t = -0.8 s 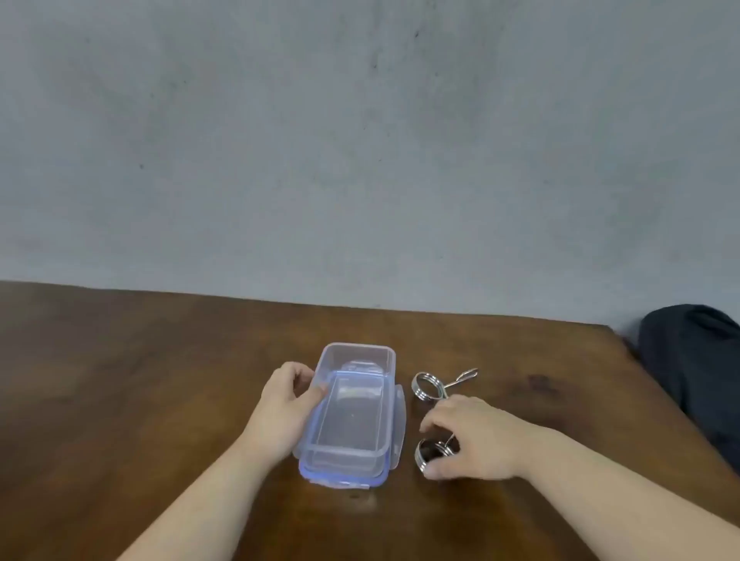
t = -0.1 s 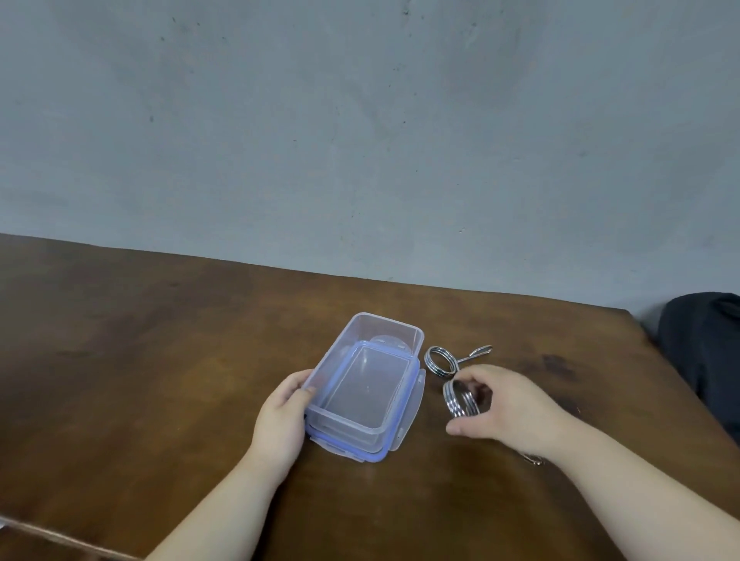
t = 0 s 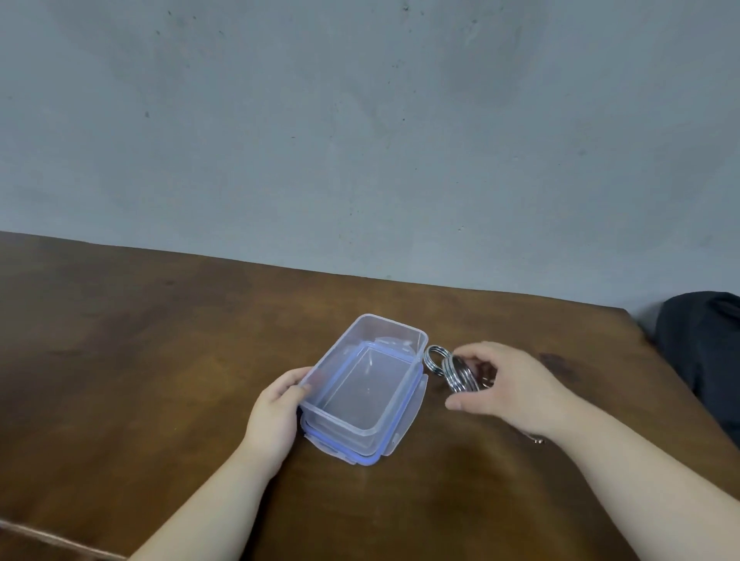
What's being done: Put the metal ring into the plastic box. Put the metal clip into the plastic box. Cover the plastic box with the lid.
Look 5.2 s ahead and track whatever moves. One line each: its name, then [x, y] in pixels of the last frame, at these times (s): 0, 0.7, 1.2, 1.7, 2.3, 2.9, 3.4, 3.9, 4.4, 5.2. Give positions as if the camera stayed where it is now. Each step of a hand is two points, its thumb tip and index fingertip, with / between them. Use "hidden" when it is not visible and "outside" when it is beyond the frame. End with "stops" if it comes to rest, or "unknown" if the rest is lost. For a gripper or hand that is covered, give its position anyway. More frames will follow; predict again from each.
clear plastic box: [364, 382] [369, 386] [380, 386] [378, 380] [381, 386] [376, 383] [391, 358] [415, 348] [413, 392] [413, 392]
clear lid with blue rim: [368, 404] [365, 409] [373, 401] [373, 401] [373, 401] [373, 401] [373, 410] [395, 437] [388, 404] [419, 370]
metal spring clip: [465, 377] [311, 378] [307, 360] stops
metal spring clip: [439, 360] [439, 360] [439, 360] [454, 365] [357, 329] [360, 372] [403, 375] stops
left hand: [309, 382]/[327, 375] [311, 355]/[328, 351] [327, 346]/[339, 351] [323, 351]/[327, 338] [321, 345]/[332, 340] [320, 347]/[332, 340] [322, 389]/[330, 349] [330, 443]/[340, 444] [324, 328]/[330, 352] [355, 344]/[370, 341]
right hand: [443, 410]/[446, 365] [339, 415]/[344, 395] [402, 316]/[392, 315] [451, 387]/[436, 361] [357, 359]/[345, 321] [363, 377]/[367, 365] [392, 388]/[410, 396] [412, 376]/[434, 383] [454, 341]/[436, 368] [472, 337]/[478, 349]

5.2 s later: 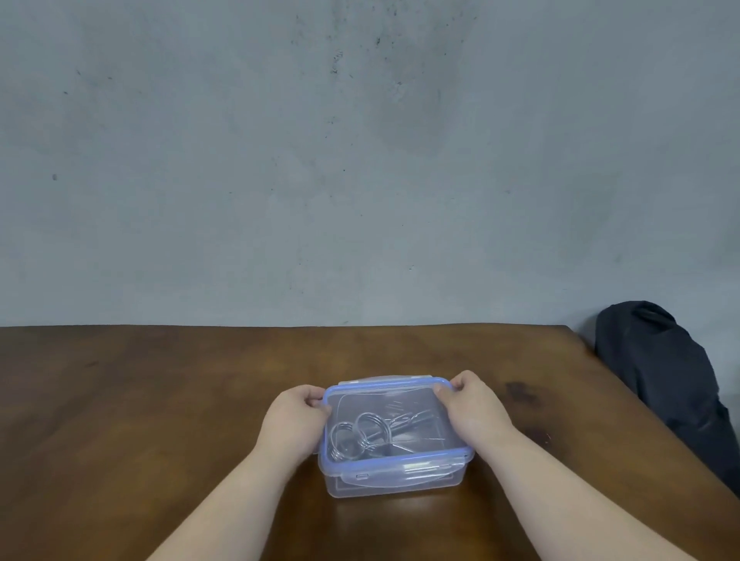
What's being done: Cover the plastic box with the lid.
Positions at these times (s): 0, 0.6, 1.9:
clear plastic box: [394, 451] [394, 451] [399, 465]
clear lid with blue rim: [393, 426] [389, 441] [398, 445]
left hand: [321, 410]/[337, 404] [314, 430]/[333, 420] [371, 515]/[366, 394]
right hand: [440, 381]/[448, 393] [437, 390]/[444, 402] [436, 497]/[404, 391]

